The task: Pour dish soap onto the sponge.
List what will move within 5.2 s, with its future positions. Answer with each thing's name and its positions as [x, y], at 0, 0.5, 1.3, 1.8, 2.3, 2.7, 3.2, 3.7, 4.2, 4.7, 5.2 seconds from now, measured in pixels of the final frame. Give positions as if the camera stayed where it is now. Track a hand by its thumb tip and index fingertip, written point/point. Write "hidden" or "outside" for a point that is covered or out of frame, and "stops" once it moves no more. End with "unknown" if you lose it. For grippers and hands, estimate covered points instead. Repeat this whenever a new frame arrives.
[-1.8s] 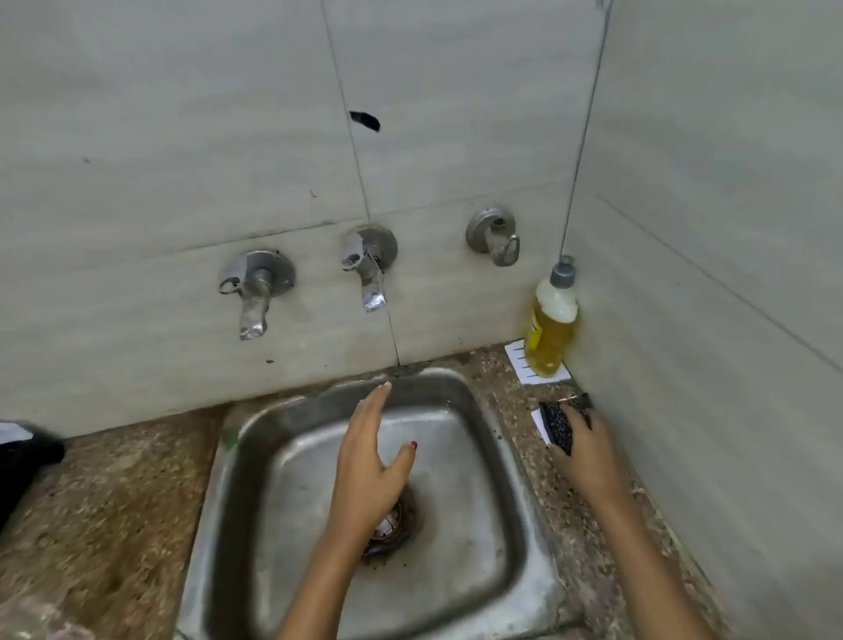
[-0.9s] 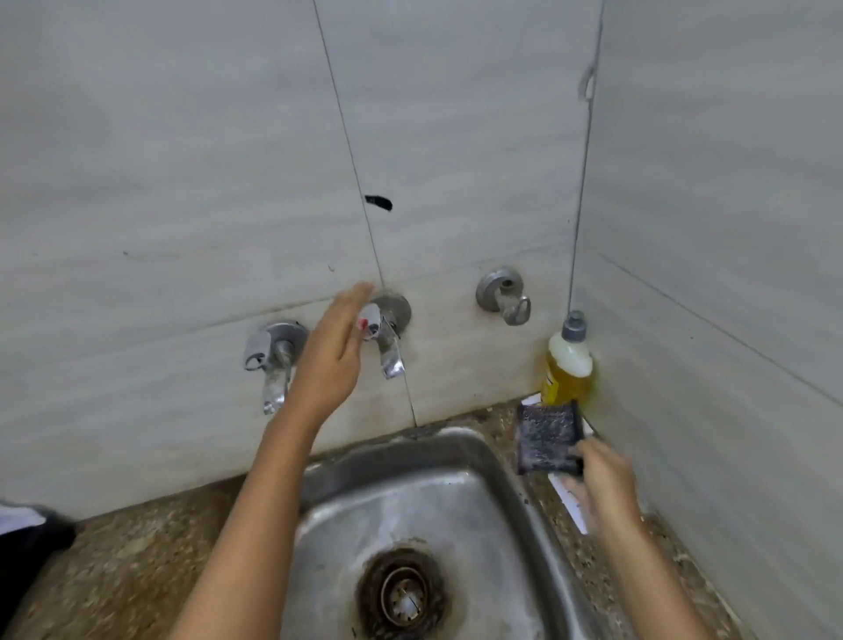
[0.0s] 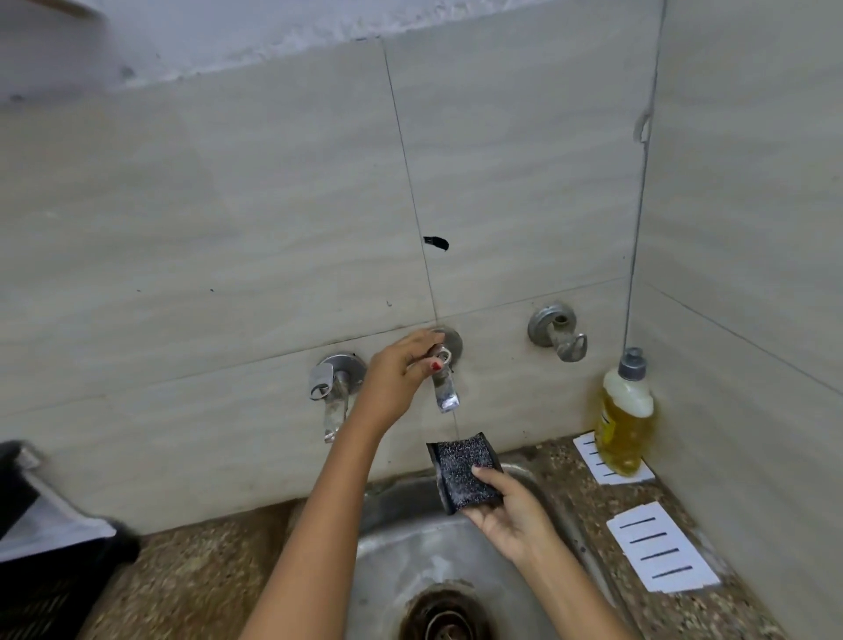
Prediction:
black scouring sponge: [465, 472] [449, 483] [444, 483] [440, 476] [446, 457] [431, 481] [458, 467] [448, 493] [447, 483] [445, 474] [439, 474]
left hand: [434, 360]/[442, 333] [450, 335]/[442, 327] [437, 355]/[430, 342] [383, 471]/[382, 459] [377, 474]/[377, 463] [385, 468]/[388, 457] [393, 477]/[395, 469] [382, 485]/[384, 474] [387, 492]/[389, 481] [392, 484]/[405, 491] [438, 470]/[444, 462]
right hand: [464, 478]/[462, 466] [448, 493]/[447, 472] [442, 495]/[444, 488] [440, 491]/[446, 467] [448, 470]/[454, 455] [443, 477]/[432, 479] [455, 484]/[468, 451] [452, 472]/[453, 469] [455, 481]/[450, 471] [452, 478]/[452, 451] [510, 460]/[478, 438]

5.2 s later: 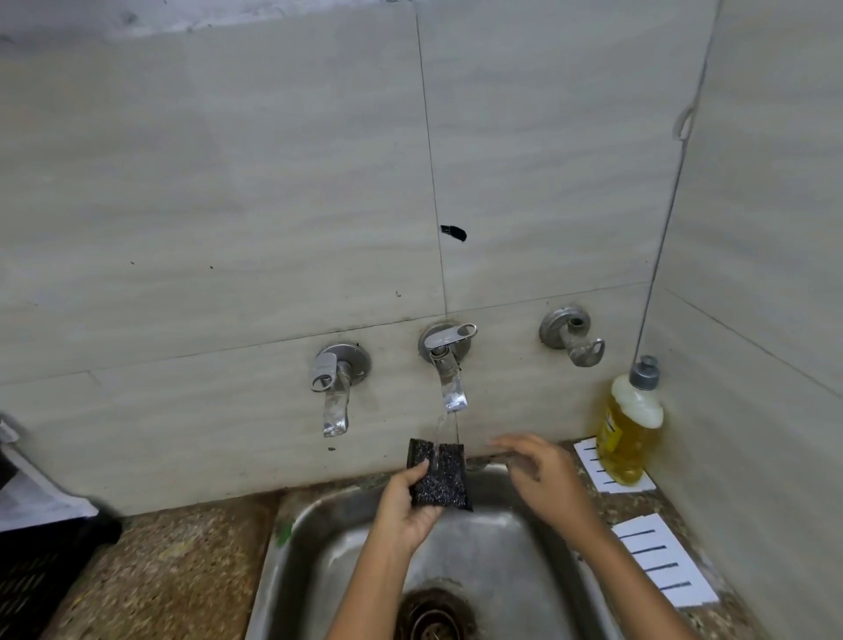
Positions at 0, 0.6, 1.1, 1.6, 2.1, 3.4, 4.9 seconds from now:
black scouring sponge: [439, 474] [435, 486] [426, 501] [409, 498] [410, 510] outside outside
yellow dish soap bottle: [630, 425] [630, 425] [630, 425] [630, 425] [630, 425] [589, 595] [500, 575]
chrome tap handle: [450, 337] [438, 345] [449, 342] [446, 344] [437, 351] stops
left hand: [438, 470]/[445, 462] [430, 479]/[431, 474] [418, 494]/[423, 477] [397, 504]/[398, 469] [401, 509]/[388, 480] outside outside
right hand: [514, 465]/[482, 441] [433, 354]/[434, 328] [448, 358]/[444, 338] [440, 358]/[440, 340] [602, 465]/[606, 464] [597, 616]/[559, 547] [563, 611]/[462, 562]

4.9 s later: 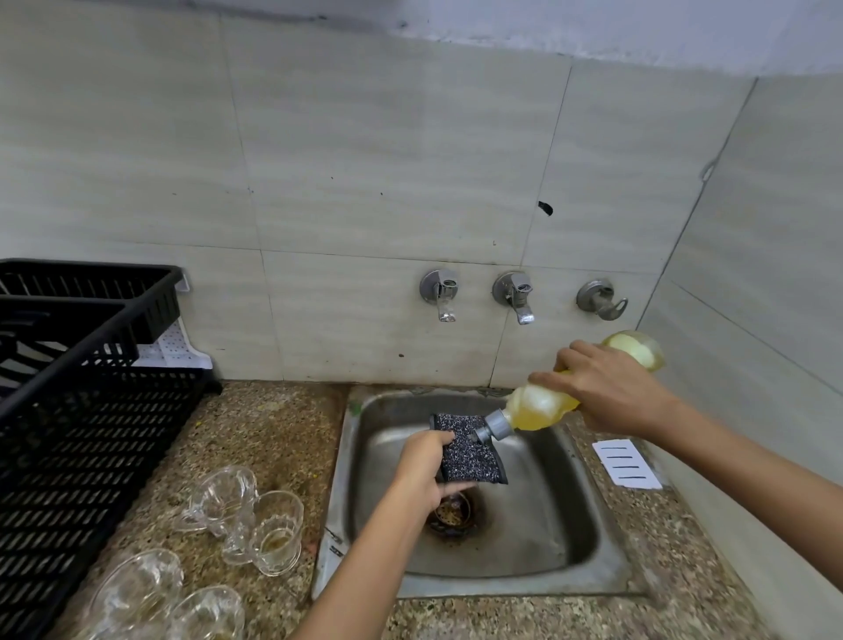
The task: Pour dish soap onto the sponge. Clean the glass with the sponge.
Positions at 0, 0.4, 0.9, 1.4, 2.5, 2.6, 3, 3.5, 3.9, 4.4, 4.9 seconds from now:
black scouring sponge: [468, 450] [470, 440] [478, 415] [475, 408] [478, 433] [471, 441] [449, 433] [409, 425] [412, 430] [422, 429] [443, 430]
yellow dish soap bottle: [569, 387] [580, 389] [564, 402] [623, 386] [617, 377] stops
clear glass cup with handle: [219, 500] [219, 500] [219, 500] [219, 500] [219, 500] [219, 500] [219, 500] [219, 500] [219, 500] [223, 496] [260, 436]
left hand: [456, 443]/[454, 439] [459, 435]/[456, 430] [473, 408]/[470, 404] [484, 397]/[474, 398] [465, 427]/[474, 420] [456, 419]/[472, 423] [408, 412]/[407, 419] [293, 429]/[277, 430] [258, 487]/[212, 468] [216, 493]/[190, 509] [256, 432]/[232, 457]
right hand: [598, 411]/[544, 384] [604, 419]/[556, 382] [564, 430]/[563, 385] [606, 389]/[631, 383] [485, 433]/[478, 429] [474, 441]/[463, 437] [456, 437]/[445, 429] [413, 436]/[411, 429] [414, 440]/[414, 431] [410, 424]/[416, 430] [441, 436]/[443, 431]

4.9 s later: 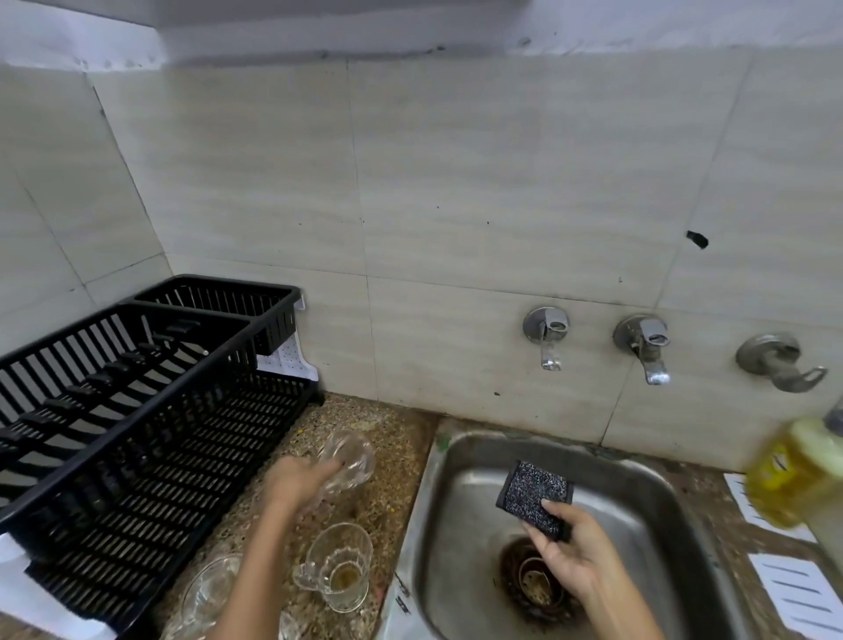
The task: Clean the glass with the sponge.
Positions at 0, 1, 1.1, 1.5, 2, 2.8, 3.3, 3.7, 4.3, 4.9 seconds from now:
black scouring sponge: [535, 499] [576, 510] [577, 508] [560, 502] [563, 495] [544, 517] [569, 510] [559, 492] [548, 502] [575, 488]
clear glass cup with handle: [342, 463] [503, 499] [514, 512] [535, 507] [535, 506] [543, 509] [556, 499] [550, 487] [544, 497] [559, 471]
left hand: [340, 458]/[314, 481] [502, 468]/[477, 487] [510, 473]/[499, 503] [528, 459]/[516, 507] [531, 457]/[532, 494] [566, 465]/[546, 502] [568, 484]/[557, 508] [568, 458]/[544, 482] [566, 461]/[545, 476] [567, 460]/[564, 444]
right hand: [532, 506]/[534, 501] [575, 527]/[577, 505] [572, 530]/[578, 488] [544, 521]/[548, 491] [542, 502]/[537, 490] [564, 529]/[531, 520] [555, 491]/[544, 478] [555, 487]/[537, 471] [548, 511]/[529, 494] [578, 449]/[548, 448]

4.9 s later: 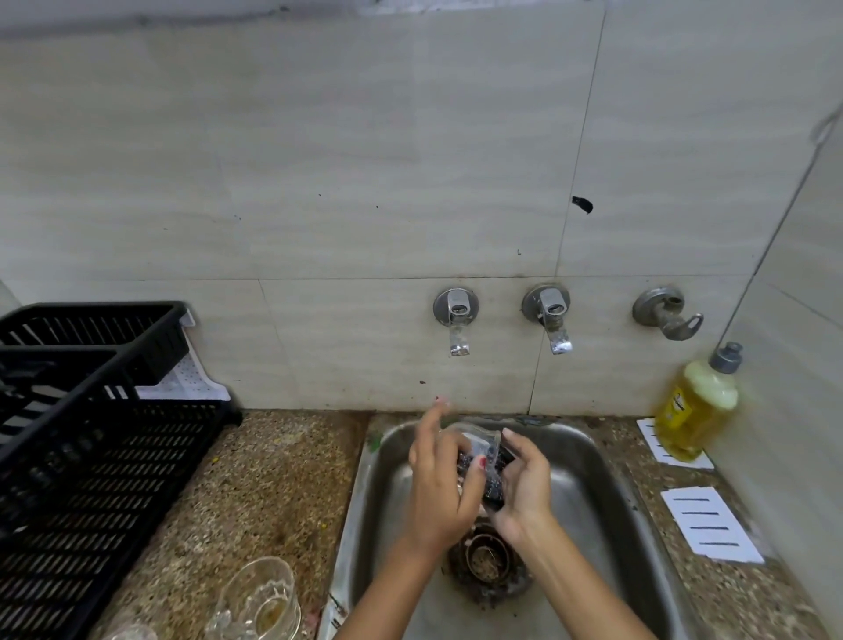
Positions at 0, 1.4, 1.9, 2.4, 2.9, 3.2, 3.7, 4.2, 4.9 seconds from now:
black scouring sponge: [493, 472] [453, 480] [468, 476] [450, 485] [473, 485] [463, 495] [463, 488] [469, 497] [457, 493]
clear glass cup with handle: [473, 461] [453, 460] [464, 463] [453, 469] [466, 471] [460, 478] [458, 478] [463, 469] [457, 458]
left hand: [478, 449]/[473, 433] [450, 424]/[469, 446] [462, 440]/[476, 439] [445, 433]/[472, 450] [476, 457]/[483, 432] [465, 428]/[485, 460] [467, 449]/[454, 425] [458, 436]/[482, 452] [451, 419]/[474, 444]
right hand: [492, 432]/[464, 436] [448, 492]/[430, 458] [464, 470]/[461, 458] [460, 490]/[432, 449] [468, 477]/[467, 457] [466, 481]/[455, 490] [458, 463]/[459, 456] [471, 493]/[442, 468] [458, 490]/[445, 483]

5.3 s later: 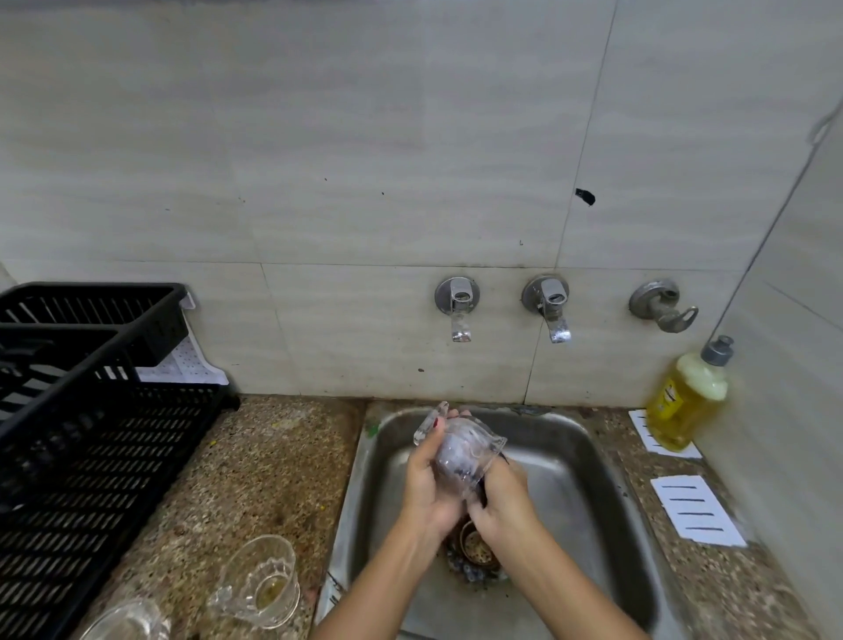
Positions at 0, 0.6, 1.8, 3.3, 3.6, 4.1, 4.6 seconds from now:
black scouring sponge: [466, 462] [469, 471] [449, 469] [425, 478] [440, 471] [450, 468] [446, 476]
clear glass cup with handle: [462, 447] [462, 462] [447, 459] [427, 467] [443, 463] [443, 454] [445, 461]
left hand: [466, 421]/[470, 416] [466, 428]/[495, 445] [453, 424]/[459, 436] [421, 435]/[447, 453] [443, 437]/[452, 452] [432, 413]/[462, 440] [444, 429]/[461, 444]
right hand: [457, 443]/[460, 429] [453, 472]/[443, 444] [446, 456]/[445, 443] [438, 498]/[431, 501] [454, 474]/[450, 491] [439, 465]/[442, 479] [449, 487]/[445, 501]

